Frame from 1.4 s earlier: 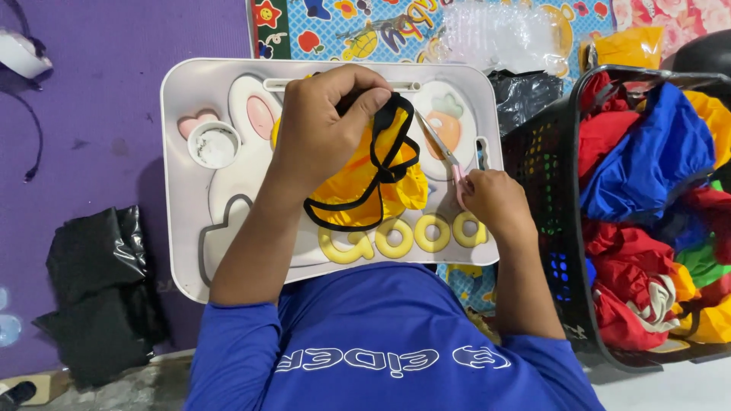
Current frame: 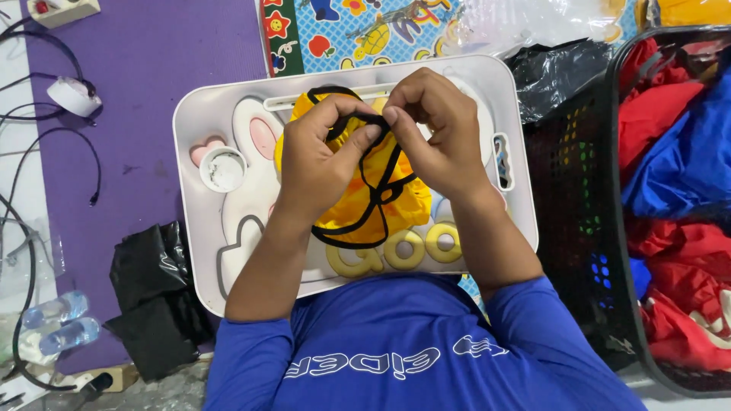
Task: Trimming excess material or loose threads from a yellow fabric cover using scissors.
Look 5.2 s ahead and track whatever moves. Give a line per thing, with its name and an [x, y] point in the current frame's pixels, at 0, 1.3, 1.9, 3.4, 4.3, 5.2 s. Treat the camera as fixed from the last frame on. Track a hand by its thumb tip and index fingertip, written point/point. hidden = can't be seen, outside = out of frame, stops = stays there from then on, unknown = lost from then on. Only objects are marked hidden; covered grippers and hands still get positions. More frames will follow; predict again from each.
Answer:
yellow fabric cover with black trim: [365, 180] [370, 180] [366, 186] [349, 196] [346, 198] [342, 202]
pink-handled scissors: hidden hidden [478, 158] [455, 194] [447, 187] [468, 185]
left hand: [374, 134]/[372, 117] [375, 136]/[361, 107] [383, 104]/[385, 102] [366, 117]/[375, 119] [370, 132]/[379, 133] [365, 127]/[378, 129]
right hand: [387, 114]/[394, 116] [404, 102]/[405, 106] [499, 196]/[515, 185] [444, 256]/[463, 213] [445, 235]/[457, 205] [456, 241]/[478, 205]

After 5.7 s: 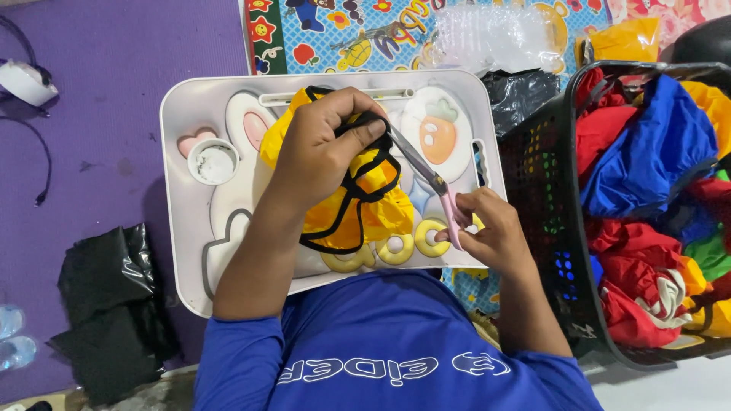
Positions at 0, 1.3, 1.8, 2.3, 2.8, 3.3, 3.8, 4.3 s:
yellow fabric cover with black trim: [347, 186] [345, 186] [342, 188] [343, 187] [351, 186] [361, 179] [379, 177] [381, 173]
pink-handled scissors: [440, 186] [444, 182] [461, 177] [475, 177] [448, 181] [467, 167] [460, 172] [471, 149]
left hand: [377, 121]/[386, 123] [378, 127]/[388, 129] [380, 133]/[390, 134] [380, 133]/[390, 132] [376, 118]/[385, 114] [377, 124]/[385, 112] [385, 129]/[380, 124] [387, 115]/[387, 105]
right hand: [441, 228]/[449, 203] [446, 219]/[457, 200] [475, 200]/[477, 191] [479, 205]/[482, 193] [437, 238]/[451, 206] [479, 204]/[487, 198] [470, 205]/[480, 199] [477, 193]/[479, 174]

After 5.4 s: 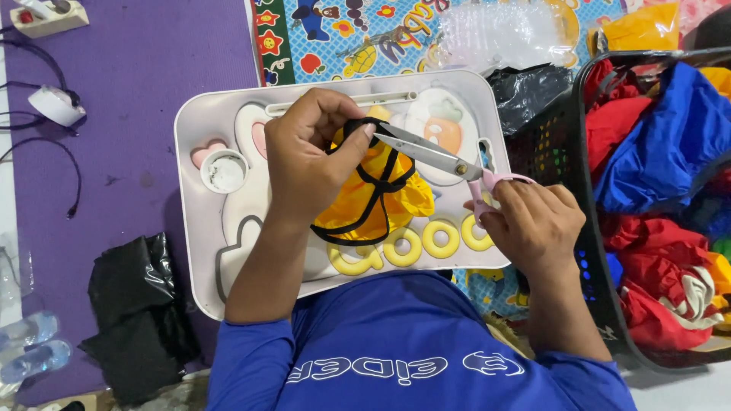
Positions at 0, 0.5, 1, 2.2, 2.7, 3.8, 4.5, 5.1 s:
yellow fabric cover with black trim: [365, 183] [365, 183] [364, 185] [363, 186] [363, 186] [356, 187] [352, 187] [348, 188]
pink-handled scissors: [466, 170] [471, 161] [471, 164] [467, 169] [471, 165] [480, 165] [472, 163] [474, 165]
left hand: [368, 128]/[360, 119] [366, 133]/[359, 119] [364, 135]/[359, 124] [367, 137]/[364, 123] [364, 134]/[363, 125] [364, 137]/[359, 125] [359, 140]/[356, 117] [358, 143]/[354, 112]
right hand: [479, 200]/[494, 185] [488, 186]/[506, 174] [489, 193]/[504, 181] [490, 201]/[501, 188] [492, 197]/[505, 181] [505, 213]/[506, 185] [510, 207]/[507, 184] [509, 207]/[509, 188]

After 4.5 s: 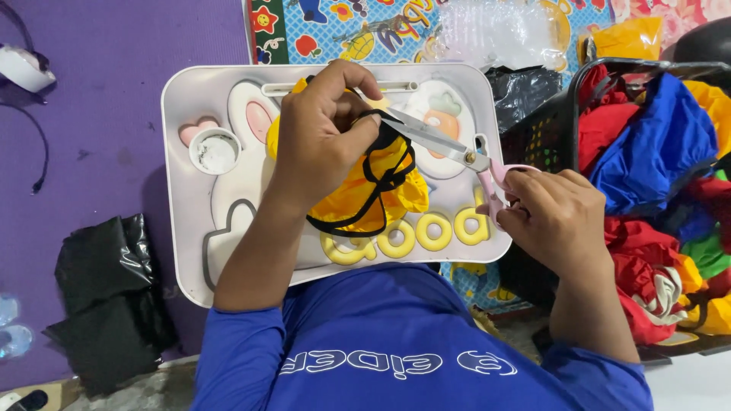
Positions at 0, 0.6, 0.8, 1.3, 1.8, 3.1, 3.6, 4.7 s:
left hand: [372, 126]/[373, 101] [370, 129]/[372, 95] [371, 129]/[372, 96] [374, 130]/[376, 98] [376, 130]/[377, 97] [369, 127]/[376, 98] [366, 134]/[380, 102] [363, 138]/[382, 99]
right hand: [508, 204]/[509, 181] [506, 204]/[510, 185] [509, 201]/[510, 184] [510, 205]/[508, 186] [509, 207]/[508, 185] [514, 208]/[515, 183] [520, 200]/[518, 181] [524, 203]/[521, 183]

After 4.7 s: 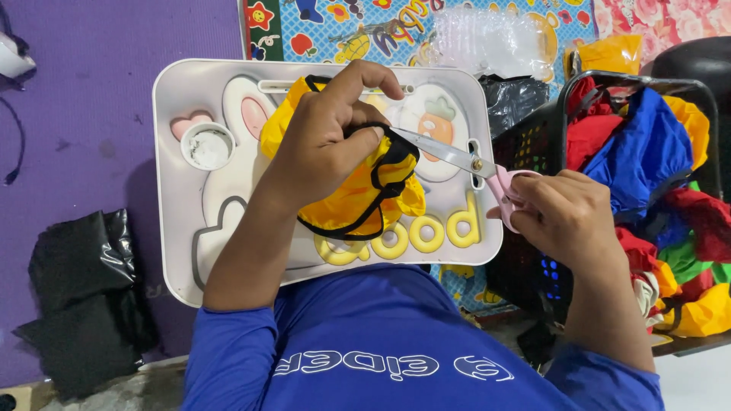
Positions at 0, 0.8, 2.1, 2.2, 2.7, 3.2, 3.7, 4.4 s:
pink-handled scissors: [480, 166] [475, 172] [506, 169] [504, 169] [473, 173] [474, 170] [486, 173] [466, 179]
left hand: [370, 138]/[393, 100] [371, 141]/[392, 94] [373, 140]/[390, 94] [372, 137]/[390, 93] [377, 140]/[392, 89] [377, 138]/[392, 90] [375, 140]/[390, 91] [375, 153]/[391, 98]
right hand: [516, 208]/[515, 188] [506, 215]/[507, 185] [497, 225]/[527, 195] [495, 225]/[527, 195] [498, 223]/[504, 191] [509, 216]/[507, 195] [485, 232]/[514, 193] [497, 225]/[497, 197]

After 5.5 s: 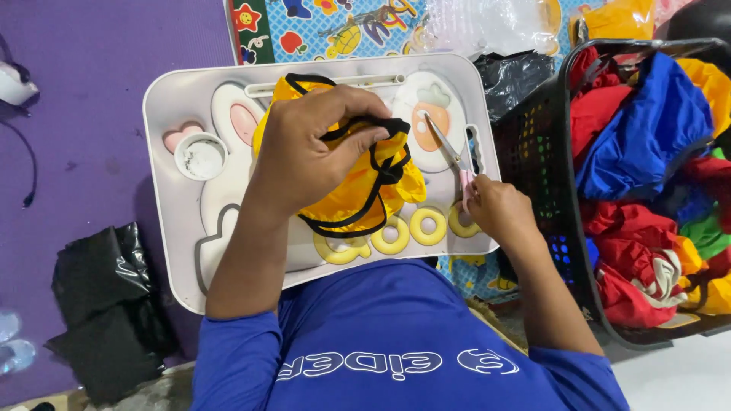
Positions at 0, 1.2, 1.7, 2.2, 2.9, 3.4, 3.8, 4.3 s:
left hand: [379, 136]/[381, 118] [354, 93]/[350, 121] [361, 99]/[363, 98] [382, 107]/[385, 105] [368, 113]/[372, 117] [341, 88]/[349, 102] [374, 124]/[370, 121] [356, 113]/[355, 123]
right hand: [472, 195]/[482, 197] [384, 108]/[391, 96] [388, 106]/[394, 108] [413, 107]/[415, 102] [400, 121]/[394, 108] [395, 125]/[387, 115] [391, 139]/[384, 110] [395, 117]/[381, 107]

